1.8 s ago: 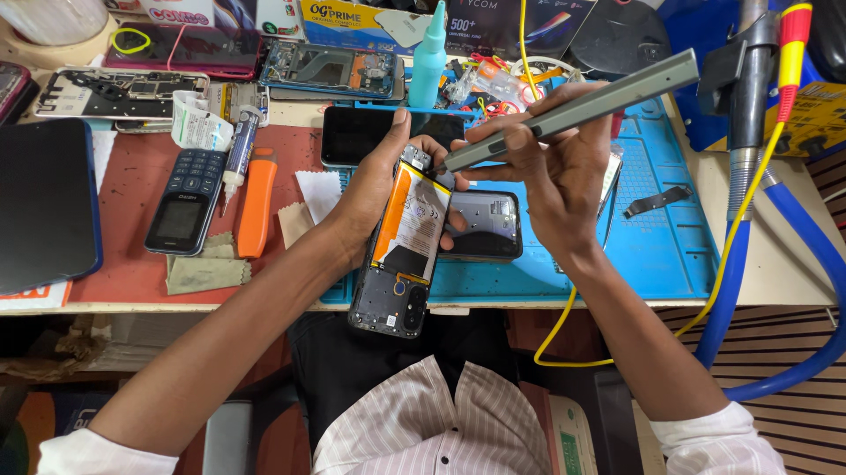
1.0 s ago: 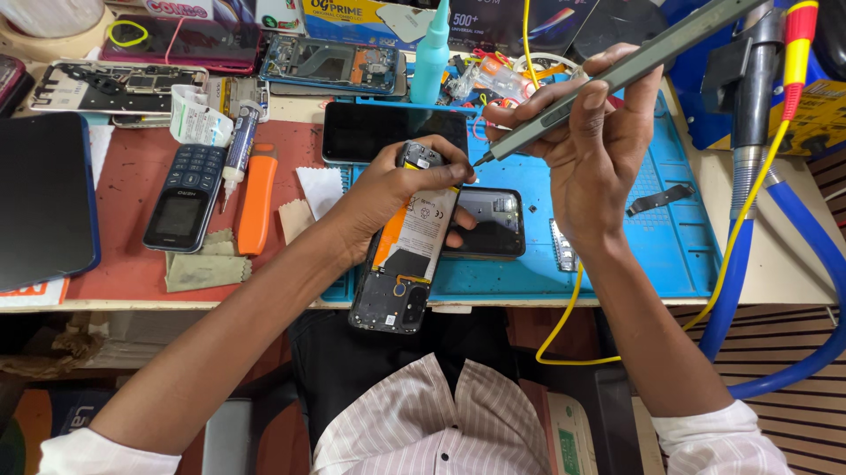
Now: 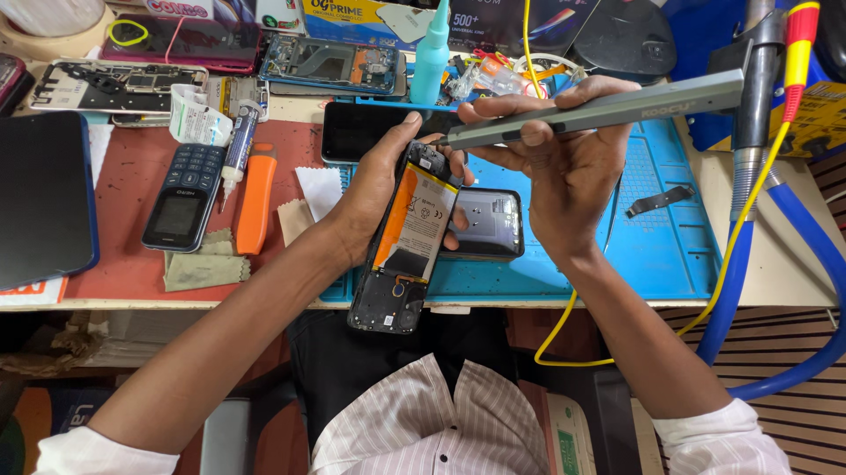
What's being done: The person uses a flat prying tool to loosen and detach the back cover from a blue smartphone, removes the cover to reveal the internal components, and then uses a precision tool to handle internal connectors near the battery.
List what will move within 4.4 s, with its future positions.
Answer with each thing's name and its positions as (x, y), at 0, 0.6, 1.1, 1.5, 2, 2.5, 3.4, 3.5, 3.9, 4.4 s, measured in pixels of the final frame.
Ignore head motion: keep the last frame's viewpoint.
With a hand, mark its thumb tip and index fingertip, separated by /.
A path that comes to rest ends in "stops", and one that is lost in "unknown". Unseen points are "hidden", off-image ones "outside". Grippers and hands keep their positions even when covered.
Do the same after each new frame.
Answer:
grey electric screwdriver: (592, 116) (580, 127) (584, 122) (582, 120) (584, 121) (583, 121) (593, 127) (604, 127) (626, 89) (580, 125)
left hand: (411, 110)/(457, 169) (409, 114)/(447, 177) (412, 116)/(444, 180) (414, 116)/(445, 180) (415, 117)/(446, 180) (415, 118)/(443, 179) (419, 120)/(453, 178) (419, 120)/(453, 180) (418, 121)/(462, 174) (415, 117)/(460, 165)
right hand: (536, 124)/(566, 104) (515, 125)/(541, 112) (515, 126)/(547, 117) (518, 124)/(530, 109) (522, 128)/(526, 106) (522, 124)/(525, 105) (535, 130)/(563, 114) (547, 130)/(575, 117) (582, 105)/(589, 89) (527, 129)/(555, 121)

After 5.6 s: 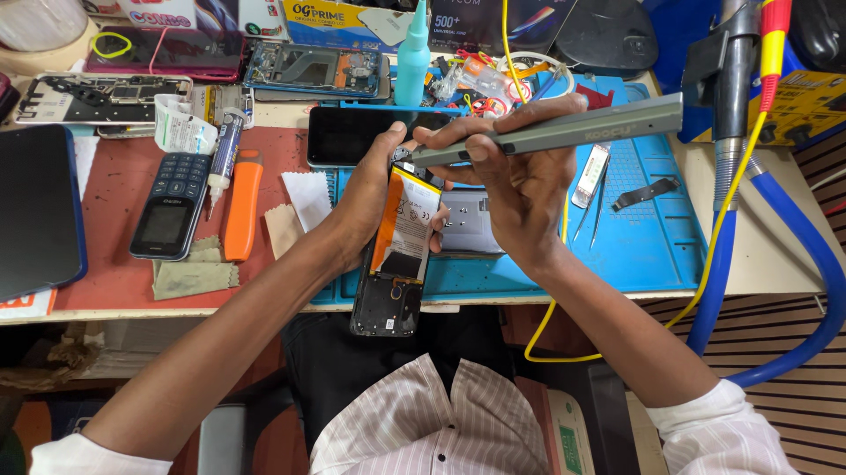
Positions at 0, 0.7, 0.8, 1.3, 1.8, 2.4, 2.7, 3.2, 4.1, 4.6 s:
grey electric screwdriver: (546, 136) (550, 134) (550, 134) (550, 133) (548, 134) (546, 130) (553, 130) (566, 88) (520, 191) (520, 191)
black tweezers: (594, 202) (594, 202) (594, 202) (594, 202) (594, 202) (594, 202) (594, 202) (597, 193) (601, 183) (634, 117)
left hand: (395, 121)/(443, 182) (399, 119)/(447, 180) (398, 120)/(446, 176) (398, 120)/(443, 180) (395, 121)/(443, 163) (396, 124)/(447, 183) (397, 125)/(448, 176) (388, 120)/(433, 171) (446, 191)/(448, 158) (445, 191)/(458, 152)
right hand: (480, 138)/(513, 132) (485, 136)/(517, 119) (483, 138)/(515, 121) (485, 136)/(516, 121) (485, 135)/(516, 122) (486, 136)/(513, 124) (500, 134)/(526, 121) (544, 91)/(543, 77) (588, 169)/(610, 161) (619, 116)/(637, 97)

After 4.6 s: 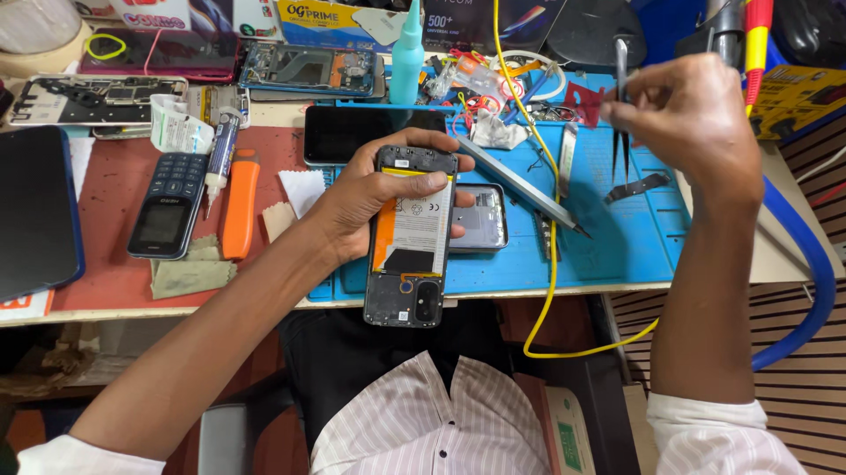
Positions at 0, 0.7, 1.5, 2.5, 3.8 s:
black tweezers: (621, 112) (527, 116) (515, 130) (509, 136) (523, 143)
left hand: (440, 185)/(451, 147) (434, 188)/(435, 147) (438, 193)/(433, 150) (435, 188)/(433, 152) (430, 186)/(430, 142)
right hand: (606, 111)/(623, 92) (477, 135)/(495, 115) (472, 147)/(489, 132) (470, 143)/(490, 134) (475, 150)/(493, 129)

